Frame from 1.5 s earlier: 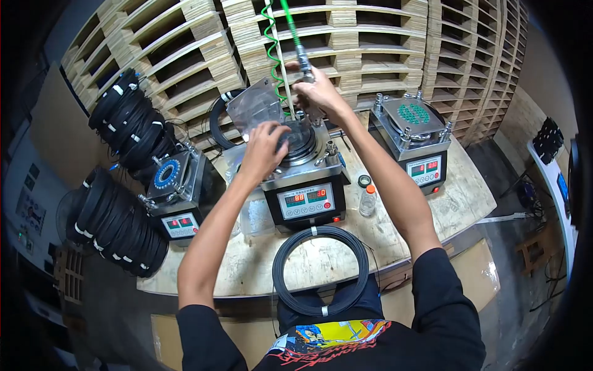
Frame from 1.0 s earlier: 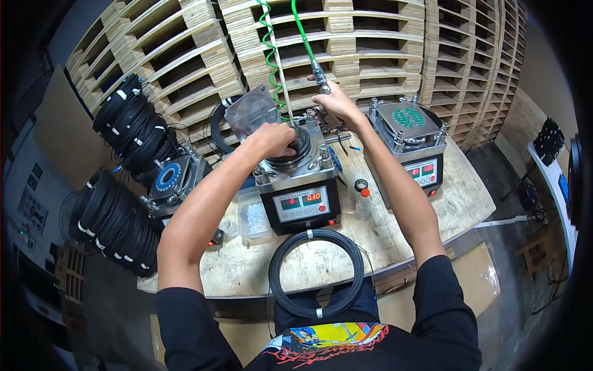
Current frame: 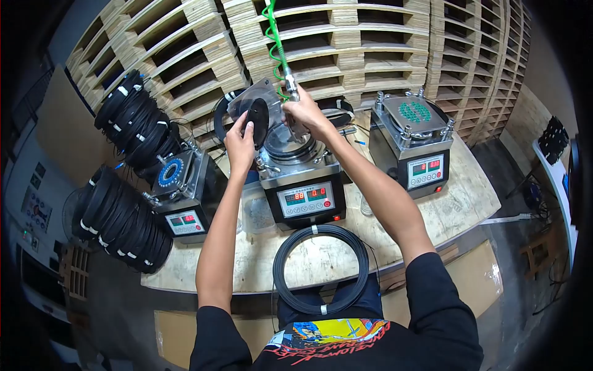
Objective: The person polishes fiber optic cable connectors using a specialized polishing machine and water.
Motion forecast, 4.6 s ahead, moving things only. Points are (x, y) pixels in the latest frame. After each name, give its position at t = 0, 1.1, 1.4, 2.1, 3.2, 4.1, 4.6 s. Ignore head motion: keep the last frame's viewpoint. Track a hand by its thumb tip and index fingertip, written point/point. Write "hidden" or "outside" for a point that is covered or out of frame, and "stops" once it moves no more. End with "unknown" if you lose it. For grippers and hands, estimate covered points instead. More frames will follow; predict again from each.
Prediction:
metal spray gun on green hose: (294, 95) (334, 80) (319, 71) (248, 92) stops
black round polishing pad: (258, 122) (289, 138) stops
square metal fixture plate with green connector holders: (257, 100) (257, 100) (257, 100) (257, 100) (254, 113) stops
clear water bottle with orange cap: (367, 206) (367, 206) (367, 206) (367, 206) (341, 129) (274, 123) (331, 127)
left hand: (251, 122)/(246, 112) (278, 153)/(289, 144) (285, 146)/(291, 140) (276, 138)/(282, 127) (254, 141)/(242, 117) (255, 141)/(237, 120) (253, 141)/(227, 117)
right hand: (284, 109)/(279, 90) (336, 87)/(337, 67) (322, 75)/(324, 62) (319, 86)/(322, 75) (349, 141)/(353, 127) (269, 124)/(275, 103) (344, 118)/(350, 121)

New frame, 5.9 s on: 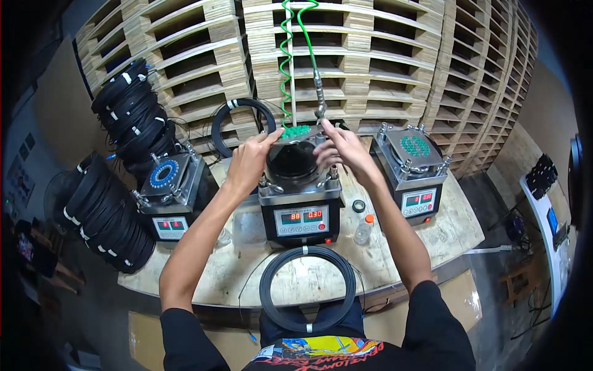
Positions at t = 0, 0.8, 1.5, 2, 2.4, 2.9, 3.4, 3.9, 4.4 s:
square metal fixture plate with green connector holders: (295, 137) (292, 144) (295, 156) stops
left hand: (263, 151)/(278, 130) (268, 153)/(258, 136) (272, 163)/(265, 151) (277, 190)/(276, 149) (281, 142)/(278, 125) (276, 140)/(275, 129) (264, 259)/(257, 244) (276, 279)/(255, 264) (265, 281)/(254, 277)
right hand: (324, 123)/(320, 137) (316, 145)/(318, 129) (319, 156)/(321, 148) (317, 189)/(310, 148) (305, 130)/(306, 115) (308, 139)/(308, 138) (347, 253)/(350, 244) (340, 271)/(346, 259) (336, 273)/(340, 258)

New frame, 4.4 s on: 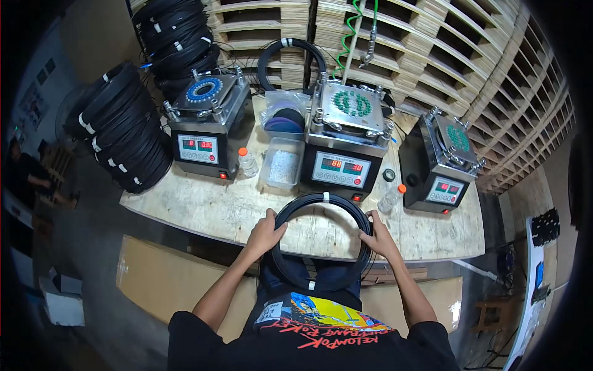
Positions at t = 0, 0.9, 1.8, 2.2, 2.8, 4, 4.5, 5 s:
coil of black fiber cable with white tape: (321, 242) (188, 106) (185, 110) (175, 114) (170, 116) (151, 113) (186, 123) (186, 117)
left hand: (286, 223)/(274, 217) (156, 108)/(154, 105) (157, 116)/(159, 117) (163, 137)/(170, 142) (169, 151)/(184, 151) (145, 91)/(149, 84) (190, 69)/(197, 68) (197, 72)/(197, 72)
right hand: (359, 232)/(366, 218) (228, 89)/(233, 82) (237, 111)/(244, 107) (195, 145)/(193, 157) (173, 153)/(173, 162) (230, 109)/(236, 104) (227, 63)/(228, 63) (220, 78)/(217, 75)

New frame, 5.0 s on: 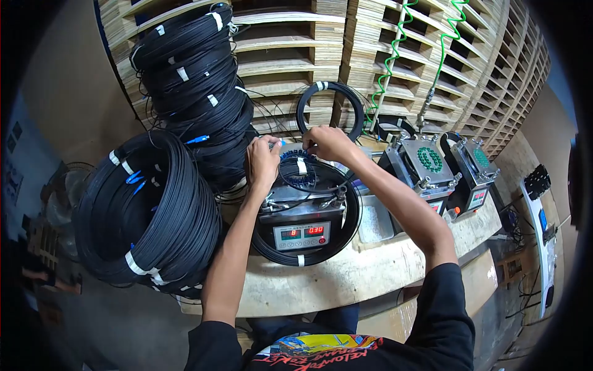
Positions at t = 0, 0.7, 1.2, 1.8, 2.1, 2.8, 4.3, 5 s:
left hand: (279, 144)/(275, 143) (280, 145)/(275, 144) (284, 151)/(281, 147) (288, 140)/(289, 138) (281, 151)/(282, 144) (284, 144)/(287, 140) (291, 143)/(296, 134) (291, 140)/(296, 132)
right hand: (313, 150)/(308, 146) (305, 148)/(304, 142) (305, 141)/(311, 143) (304, 141)/(310, 146) (305, 141)/(311, 146) (304, 142)/(311, 146) (312, 120)/(317, 124) (331, 128)/(328, 128)

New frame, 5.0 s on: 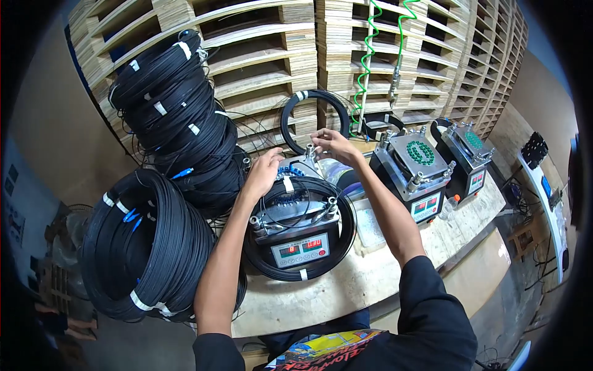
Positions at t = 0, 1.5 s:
left hand: (275, 158)/(280, 149) (268, 145)/(265, 134)
right hand: (314, 139)/(312, 139) (306, 173)/(309, 157)

